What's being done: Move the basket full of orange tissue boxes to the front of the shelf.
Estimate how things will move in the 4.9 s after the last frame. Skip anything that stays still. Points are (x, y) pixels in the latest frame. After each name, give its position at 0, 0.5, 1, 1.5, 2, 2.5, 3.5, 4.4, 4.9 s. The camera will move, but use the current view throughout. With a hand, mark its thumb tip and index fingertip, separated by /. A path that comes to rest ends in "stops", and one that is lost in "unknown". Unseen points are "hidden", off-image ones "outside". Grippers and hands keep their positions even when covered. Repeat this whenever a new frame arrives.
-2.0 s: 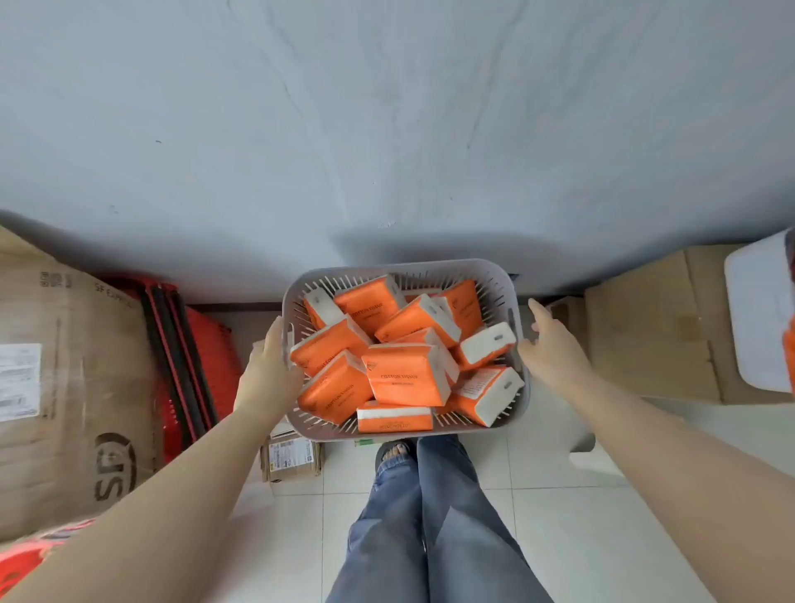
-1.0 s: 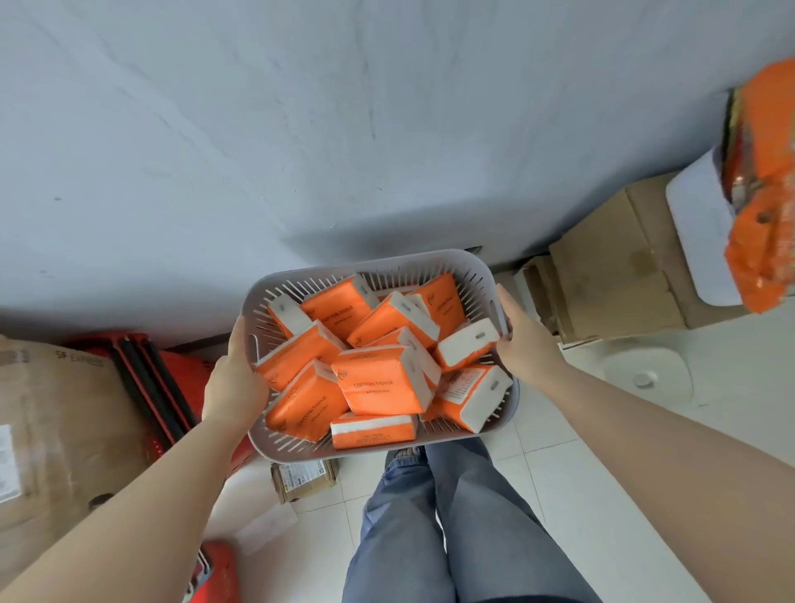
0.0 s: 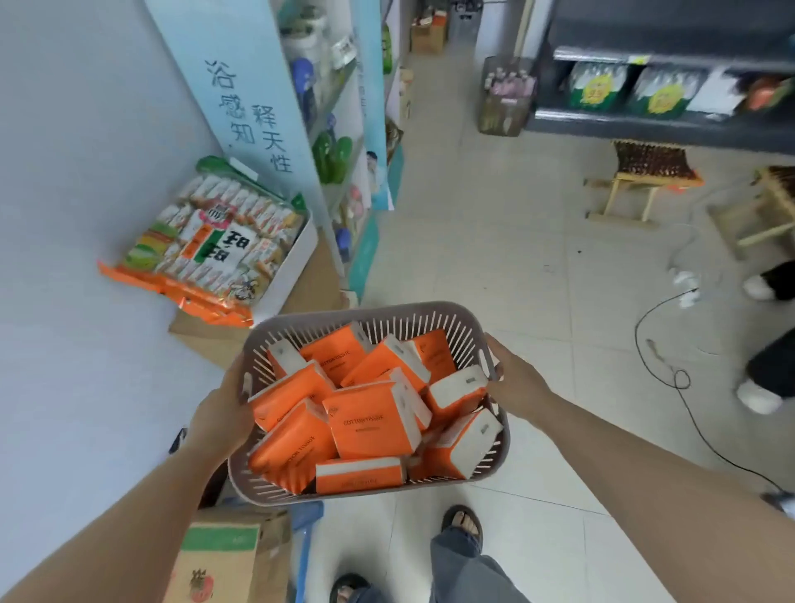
grey plastic basket: (370, 405) (531, 305) (580, 220) (638, 152) (677, 104) (690, 71) (672, 35) (647, 91) (618, 128)
left hand: (250, 402)/(246, 350) (474, 252)/(468, 221) (547, 140)/(546, 119) (620, 75)/(612, 62) (669, 28)/(657, 22) (682, 7)/outside outside (630, 55)/(624, 48) (602, 100)/(596, 93)
right hand: (479, 377)/(473, 329) (666, 296)/(667, 259) (685, 222)/(700, 191) (752, 132)/(758, 114) (769, 76)/(780, 67) (783, 43)/(783, 28) outside (701, 67)/(696, 60) (663, 107)/(659, 101)

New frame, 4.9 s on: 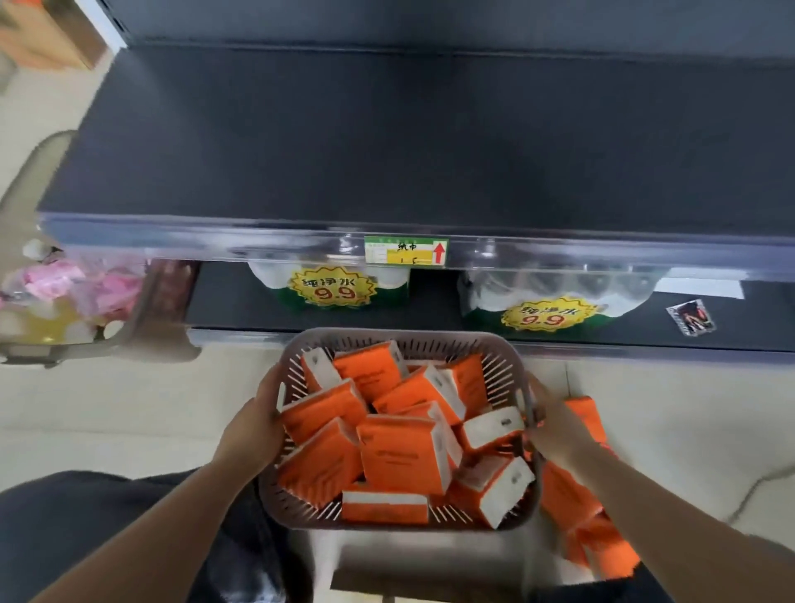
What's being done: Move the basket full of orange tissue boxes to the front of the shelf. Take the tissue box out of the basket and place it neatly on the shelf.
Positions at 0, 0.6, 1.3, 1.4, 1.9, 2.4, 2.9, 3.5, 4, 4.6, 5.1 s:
orange tissue pack: (404, 454) (404, 454) (404, 454) (404, 454) (404, 454) (395, 455) (405, 457) (387, 537) outside outside (71, 238)
orange tissue pack: (320, 464) (320, 464) (320, 464) (320, 464) (320, 464) (334, 456) (326, 443) (311, 408) (319, 437) (262, 313) (118, 125)
left hand: (296, 405)/(285, 358) (309, 410)/(290, 370) (300, 426)/(283, 376) (303, 428)/(286, 383) (320, 461)/(319, 441) (337, 449)/(336, 426) (321, 431)/(324, 413) (323, 387)/(324, 359) (349, 430)/(354, 397) (161, 290)/(243, 309) (126, 229)/(158, 179)
right hand: (520, 429)/(514, 371) (502, 419)/(501, 376) (491, 418)/(489, 380) (479, 419)/(478, 381) (421, 435)/(433, 436) (412, 443)/(425, 428) (432, 432)/(452, 435) (425, 449)/(429, 425) (404, 481)/(401, 447) (367, 333)/(371, 314) (199, 159)/(249, 126)

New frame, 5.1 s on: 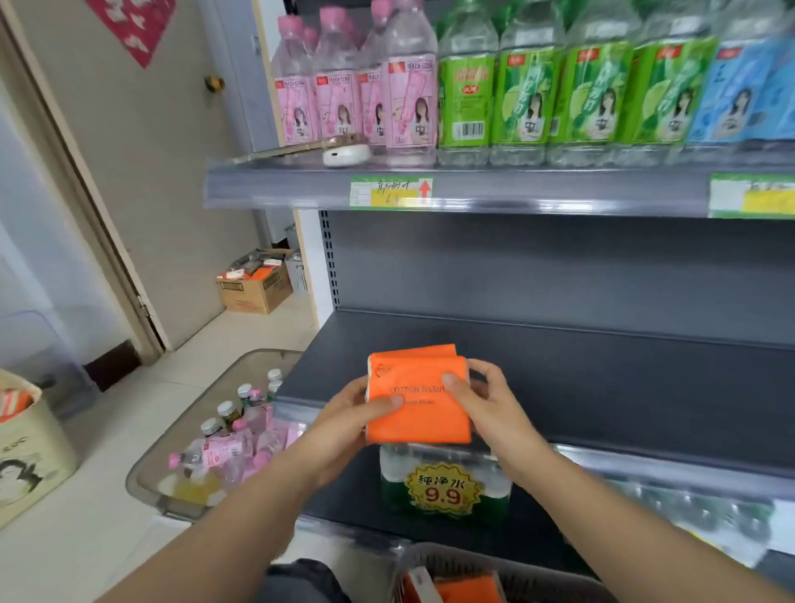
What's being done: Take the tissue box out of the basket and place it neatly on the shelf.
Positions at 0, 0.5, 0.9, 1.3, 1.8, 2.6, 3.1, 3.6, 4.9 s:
orange tissue pack: (419, 399) (374, 337) (366, 311) stops
orange tissue pack: (412, 356) (375, 307) (370, 285) stops
left hand: (402, 402)/(399, 381) (365, 336)/(364, 321) (357, 308)/(360, 293) (356, 306)/(354, 289) (354, 310)/(353, 290) (350, 311)/(344, 298) (362, 308)/(347, 276) (410, 317)/(398, 282) (489, 589)/(466, 518)
right hand: (446, 373)/(457, 360) (389, 336)/(400, 318) (377, 311)/(392, 291) (372, 308)/(385, 283) (371, 312)/(385, 286) (376, 303)/(395, 288) (393, 294)/(406, 276) (418, 308)/(428, 281) (530, 577)/(532, 512)

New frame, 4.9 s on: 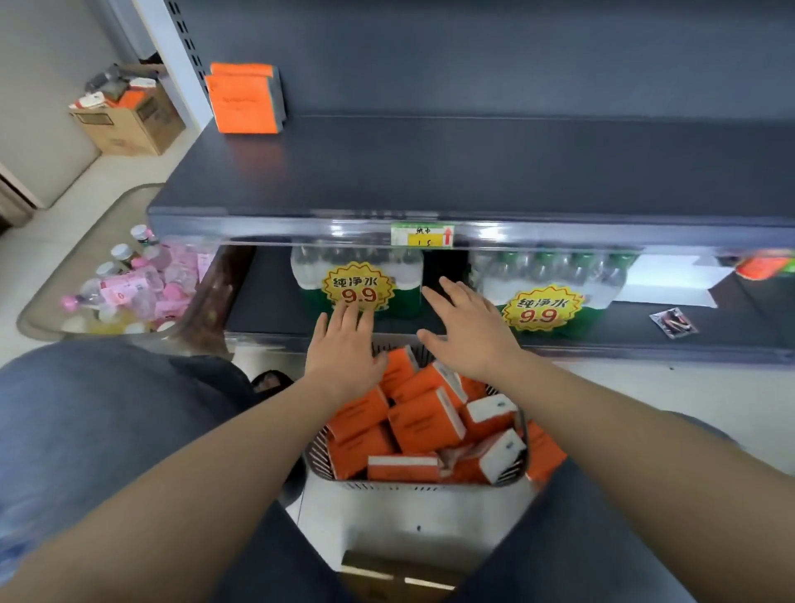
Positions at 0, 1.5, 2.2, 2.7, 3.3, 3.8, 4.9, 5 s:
orange tissue pack: (426, 421) (422, 426) (412, 372) (393, 329) (341, 265) (287, 208) (233, 131) (235, 132)
orange tissue pack: (356, 412) (358, 405) (348, 362) (329, 324) (288, 264) (267, 245) (224, 89) (229, 91)
left hand: (388, 346)/(369, 298) (345, 408)/(346, 400) (337, 354)/(333, 356) (352, 280)/(350, 299) (332, 244)/(343, 245) (268, 181)/(286, 186) (213, 111)/(218, 102) (216, 113)/(220, 103)
right hand: (419, 327)/(425, 281) (433, 412)/(435, 403) (431, 358)/(431, 341) (417, 302)/(415, 298) (366, 239)/(367, 236) (293, 185)/(321, 191) (236, 116)/(254, 100) (238, 119)/(254, 97)

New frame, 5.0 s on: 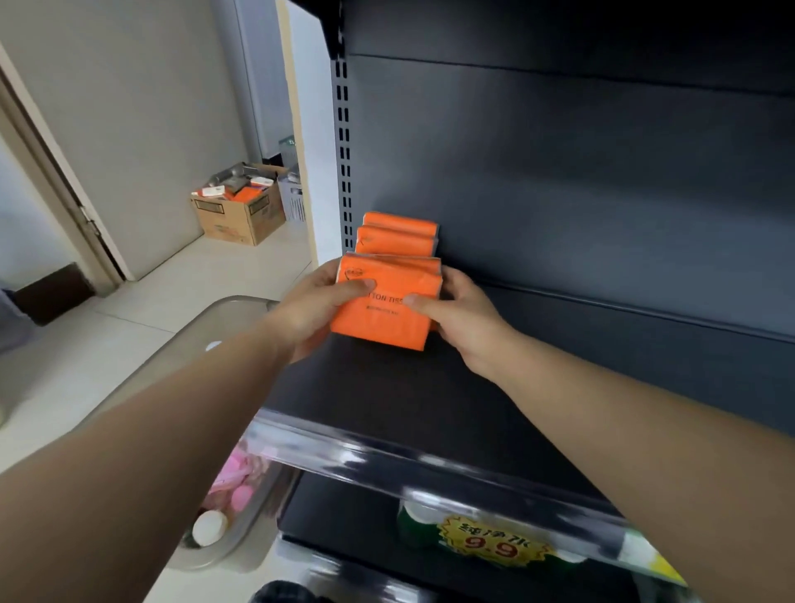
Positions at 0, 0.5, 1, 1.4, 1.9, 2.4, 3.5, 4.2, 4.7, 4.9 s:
orange tissue pack: (384, 305) (385, 293) (383, 301) (386, 302) (378, 289) stops
left hand: (373, 286)/(376, 269) (374, 273)/(374, 261) (371, 287)/(366, 276) (386, 283)/(342, 237) (486, 307)/(467, 227) (629, 498)/(618, 374) outside outside outside outside
right hand: (399, 297)/(418, 266) (396, 285)/(415, 265) (399, 296)/(425, 271) (440, 292)/(473, 247) (538, 323)/(557, 244) (708, 519)/(725, 388) outside outside outside outside

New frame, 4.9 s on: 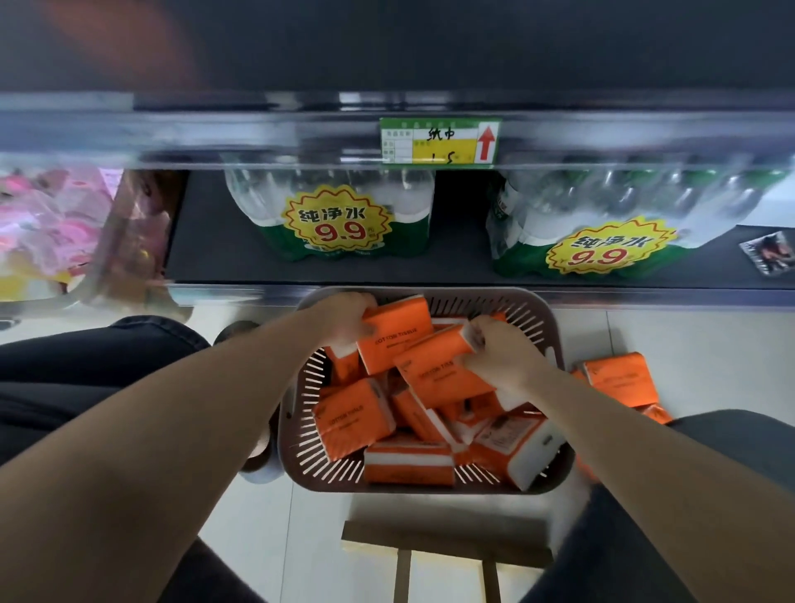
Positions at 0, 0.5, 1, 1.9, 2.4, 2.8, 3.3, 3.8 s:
orange tissue pack: (443, 364) (446, 326) (389, 239) (27, 13) outside outside outside outside
orange tissue pack: (394, 333) (365, 305) (274, 250) outside outside outside outside outside
left hand: (376, 327)/(375, 322) (361, 279)/(349, 288) (274, 172)/(298, 187) outside outside outside outside outside
right hand: (455, 354)/(465, 341) (466, 310)/(471, 297) (429, 205)/(429, 186) outside outside outside outside outside

